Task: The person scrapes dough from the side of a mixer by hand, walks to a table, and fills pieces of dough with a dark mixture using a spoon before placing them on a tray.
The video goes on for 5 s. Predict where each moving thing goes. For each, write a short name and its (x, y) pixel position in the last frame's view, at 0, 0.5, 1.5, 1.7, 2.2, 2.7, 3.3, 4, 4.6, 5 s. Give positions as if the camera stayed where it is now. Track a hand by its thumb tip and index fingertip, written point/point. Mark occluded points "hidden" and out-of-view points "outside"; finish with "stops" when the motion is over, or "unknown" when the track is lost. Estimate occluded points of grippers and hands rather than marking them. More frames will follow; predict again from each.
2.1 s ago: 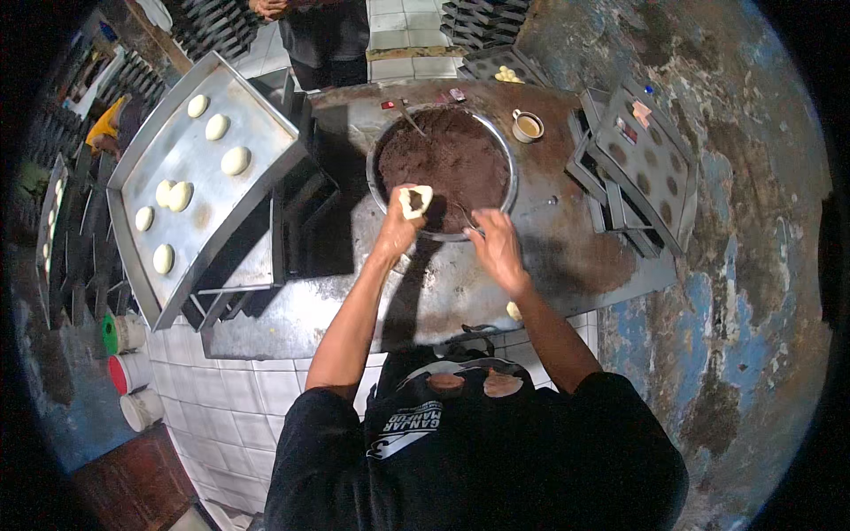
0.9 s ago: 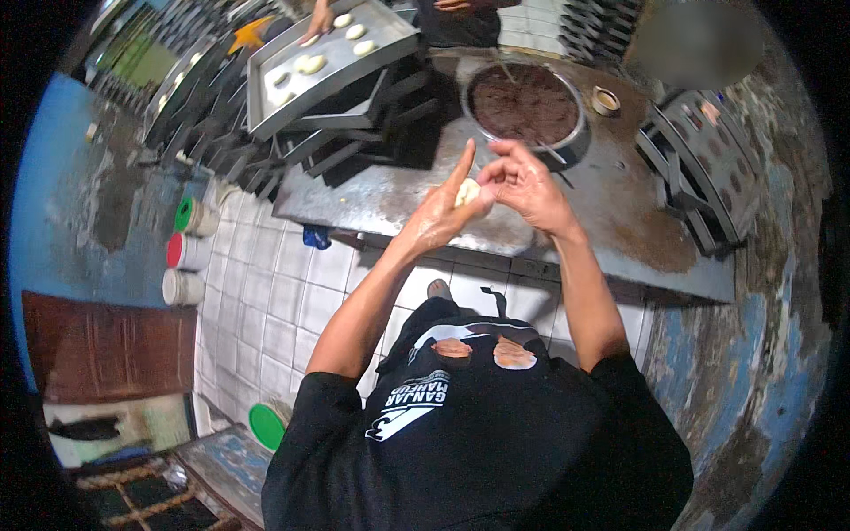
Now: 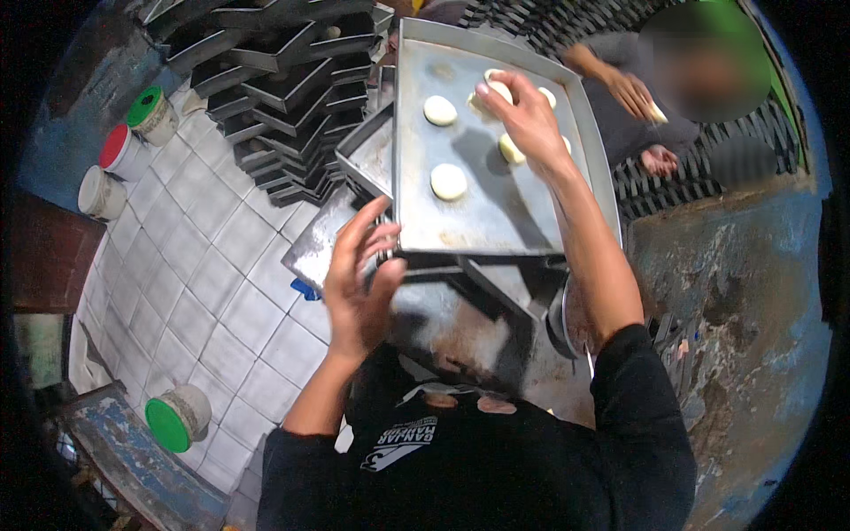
pale dough piece: (498, 93) (476, 81) (442, 66) stops
pale dough piece: (513, 147) (513, 147) (565, 405) (559, 423) (521, 418) (545, 408) (587, 419) (546, 348) (549, 302) (567, 287)
metal spoon: (588, 362) (588, 362) (588, 362) (588, 362) (588, 362) (588, 362) (588, 362) (581, 345) (575, 317) (582, 338)
left hand: (399, 260)/(370, 204) (289, 271)/(277, 245) (574, 398)/(566, 404) (564, 408)/(563, 400) (520, 432)/(527, 420) (545, 420)/(544, 416) (600, 413)/(591, 417) (552, 366)/(557, 339) (555, 311)/(558, 292) (570, 297)/(575, 285)
right hand: (479, 95)/(492, 86) (423, 54)/(425, 43) (563, 421)/(566, 409) (574, 446)/(582, 433) (547, 427)/(555, 423) (527, 455)/(541, 446) (587, 431)/(595, 424) (580, 348)/(581, 350) (582, 327)/(573, 328) (580, 363)/(587, 349)

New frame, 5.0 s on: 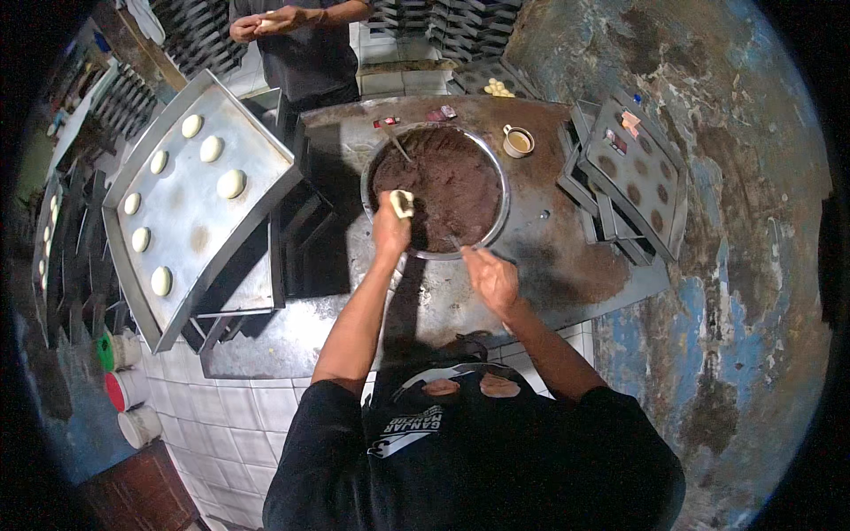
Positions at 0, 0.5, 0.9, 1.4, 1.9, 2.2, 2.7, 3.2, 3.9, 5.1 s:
pale dough piece: (131, 203) (131, 203) (131, 203) (131, 203) (131, 203) (131, 203) (131, 203) (131, 203) hidden (27, 251)
pale dough piece: (401, 203) (459, 262) (481, 325) (443, 378) (307, 367) (204, 255) (201, 239) (200, 225) (53, 318) (34, 289)
metal spoon: (454, 240) (484, 261) stops
square metal baking tray: (190, 202) (190, 202) (190, 202) (190, 202) (190, 202) (190, 202) (190, 202) (194, 184) (51, 279) (35, 258)
left hand: (409, 211)/(403, 196) (488, 279)/(473, 256) (513, 333)/(512, 310) (466, 385)/(450, 352) (271, 398)/(278, 332) (172, 354)/(147, 316) (176, 396)/(164, 380) (169, 314)/(156, 297) (50, 397)/(47, 375) (107, 349)/(104, 337)
right hand: (475, 267)/(470, 247) (505, 282)/(512, 248) (508, 328)/(509, 306) (471, 382)/(462, 349) (296, 399)/(291, 365) (182, 273)/(188, 260) (212, 249)/(195, 237) (307, 119)/(320, 96) (94, 225)/(101, 194) (234, 216)/(246, 230)

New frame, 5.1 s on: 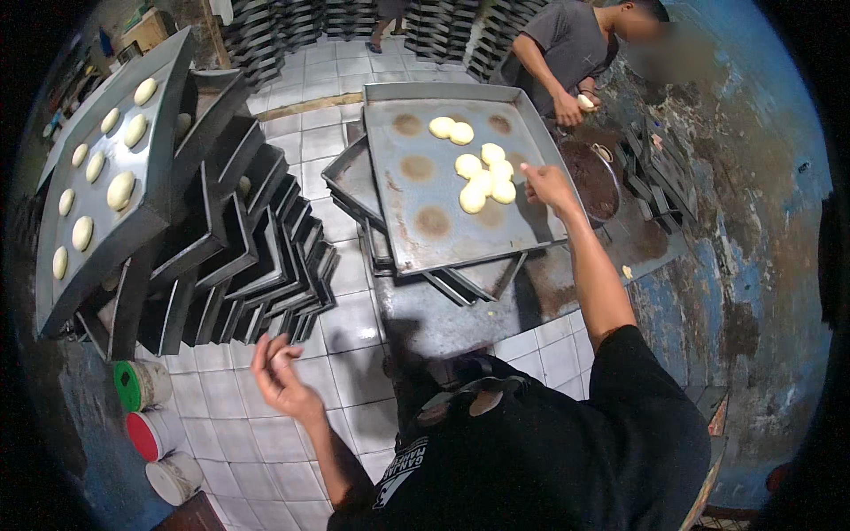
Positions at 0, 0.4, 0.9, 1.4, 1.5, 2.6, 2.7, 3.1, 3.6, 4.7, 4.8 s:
pale dough piece: (503, 191) (556, 226) (645, 296) (612, 277) (608, 260) (586, 209) (592, 197) (596, 199) (643, 248) (649, 302) (656, 302)
metal spoon: (624, 223) (624, 223) (624, 223) (624, 223) (618, 221) (600, 202) (599, 197) (611, 207) (599, 213) stops
left hand: (276, 357)/(262, 338) (525, 285)/(518, 265) (649, 279)/(643, 291) (609, 282)/(603, 273) (613, 266)/(605, 247) (591, 213)/(581, 200) (595, 202)/(585, 190) (596, 214)/(593, 192) (647, 256)/(638, 238) (649, 300)/(642, 292) (656, 296)/(649, 283)
right hand: (508, 173)/(512, 187) (557, 233)/(560, 233) (641, 299)/(637, 291) (623, 267)/(624, 262) (617, 233)/(619, 225) (612, 204)/(605, 205) (612, 208)/(606, 202) (616, 213)/(615, 201) (646, 239)/(643, 221) (672, 288)/(675, 262) (669, 285)/(667, 256)

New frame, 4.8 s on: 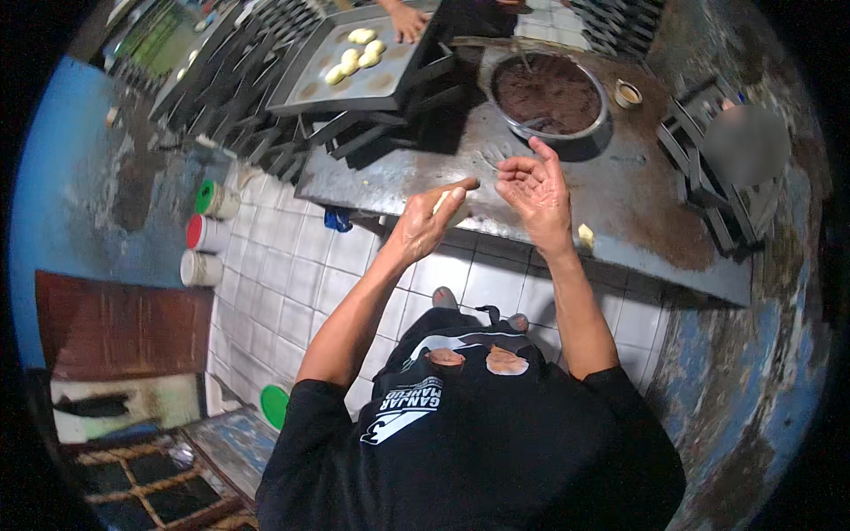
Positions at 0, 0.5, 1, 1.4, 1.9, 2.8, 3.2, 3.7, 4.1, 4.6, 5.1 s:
pale dough piece: (444, 202) (343, 136) (308, 89) stops
pale dough piece: (368, 60) (368, 60) (368, 60) (368, 60) (360, 62) (490, 213) (484, 138) (469, 108) (505, 98) (537, 120) (564, 169)
metal spoon: (530, 125) (530, 125) (530, 125) (530, 125) (530, 125) (530, 125) (530, 136) (522, 129) (524, 97) (561, 126) (566, 135)
left hand: (469, 206)/(469, 182) (331, 122)/(366, 108) (274, 156)/(273, 151) (270, 169)/(271, 164) (313, 109)/(319, 101) (508, 216)/(510, 202) (496, 157)/(491, 129) (481, 120)/(475, 101) (517, 105)/(504, 93) (542, 143)/(542, 114) (583, 170)/(582, 166)
right hand: (489, 191)/(507, 143) (349, 148)/(359, 122) (312, 94)/(316, 81) (306, 59)/(316, 60) (368, 68)/(377, 62) (494, 199)/(498, 193) (540, 125)/(551, 133) (523, 130)/(526, 135) (534, 111)/(534, 109) (566, 133)/(573, 125) (583, 183)/(591, 164)

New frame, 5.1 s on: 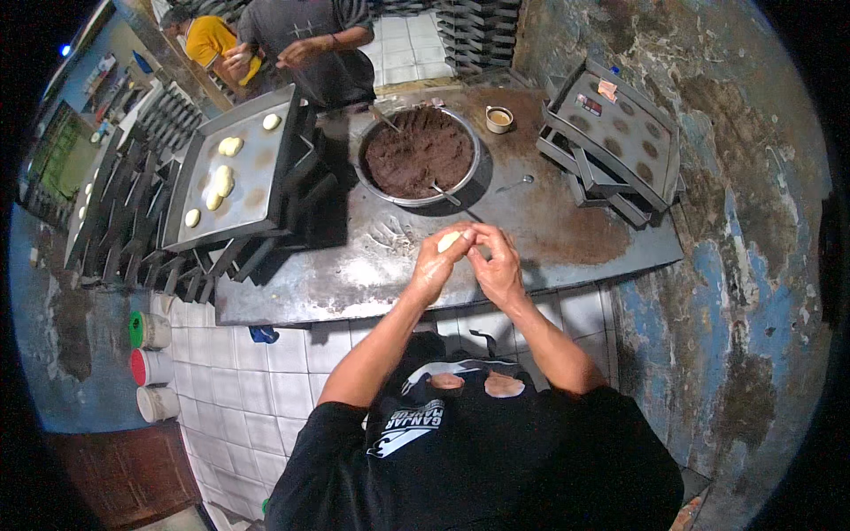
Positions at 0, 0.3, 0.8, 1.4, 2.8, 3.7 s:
pale dough piece: (450, 240) (449, 280) (326, 291) hidden (252, 189) (252, 189)
pale dough piece: (222, 186) (222, 186) (222, 186) (222, 186) (405, 271) (339, 202)
metal spoon: (446, 195) (446, 195) (446, 195) (446, 195) (446, 195) (405, 174)
left hand: (469, 234)/(469, 227) (468, 282)/(462, 259) (300, 262)/(323, 240) (190, 274)/(185, 258) (395, 240)/(408, 249) (352, 210)/(343, 196)
right hand: (473, 246)/(476, 225) (460, 276)/(455, 268) (322, 275)/(320, 271) (259, 193)/(264, 175) (408, 265)/(408, 252) (410, 180)/(415, 185)

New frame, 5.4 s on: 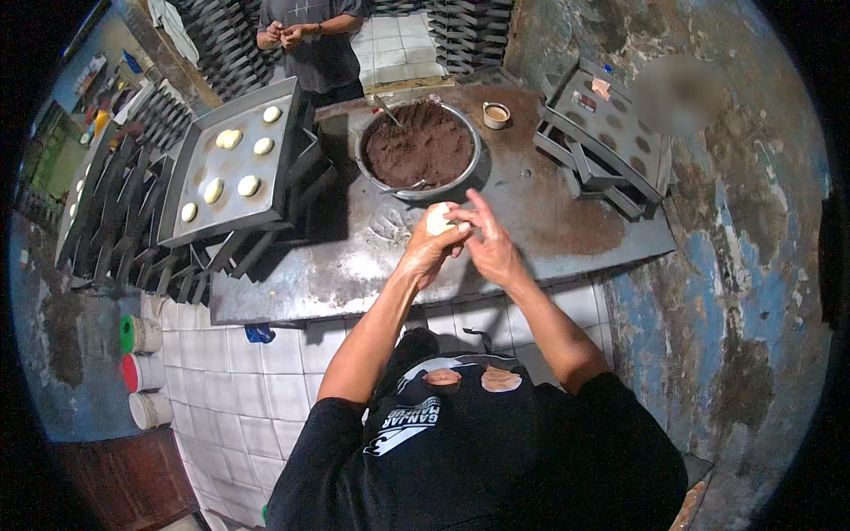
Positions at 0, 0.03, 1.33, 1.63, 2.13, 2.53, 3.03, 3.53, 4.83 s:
pale dough piece: (440, 219) (441, 222) (259, 269) (203, 255) (230, 153) (223, 164) stops
pale dough piece: (212, 190) (212, 190) (212, 190) (212, 190) (212, 190) (212, 190) (189, 212) (350, 273) (336, 186)
left hand: (464, 225)/(454, 208) (466, 228)/(458, 212) (225, 269)/(250, 235) (186, 248)/(205, 228) (164, 273)/(166, 261) (168, 299)/(170, 289) (185, 239)/(194, 228) (332, 240)/(355, 240) (354, 196)/(347, 181)
right hand: (467, 226)/(470, 193) (466, 230)/(470, 197) (246, 284)/(251, 258) (196, 237)/(197, 250) (226, 162)/(233, 146) (217, 155)/(230, 149) (201, 212)/(201, 197) (354, 263)/(354, 251) (450, 176)/(449, 173)

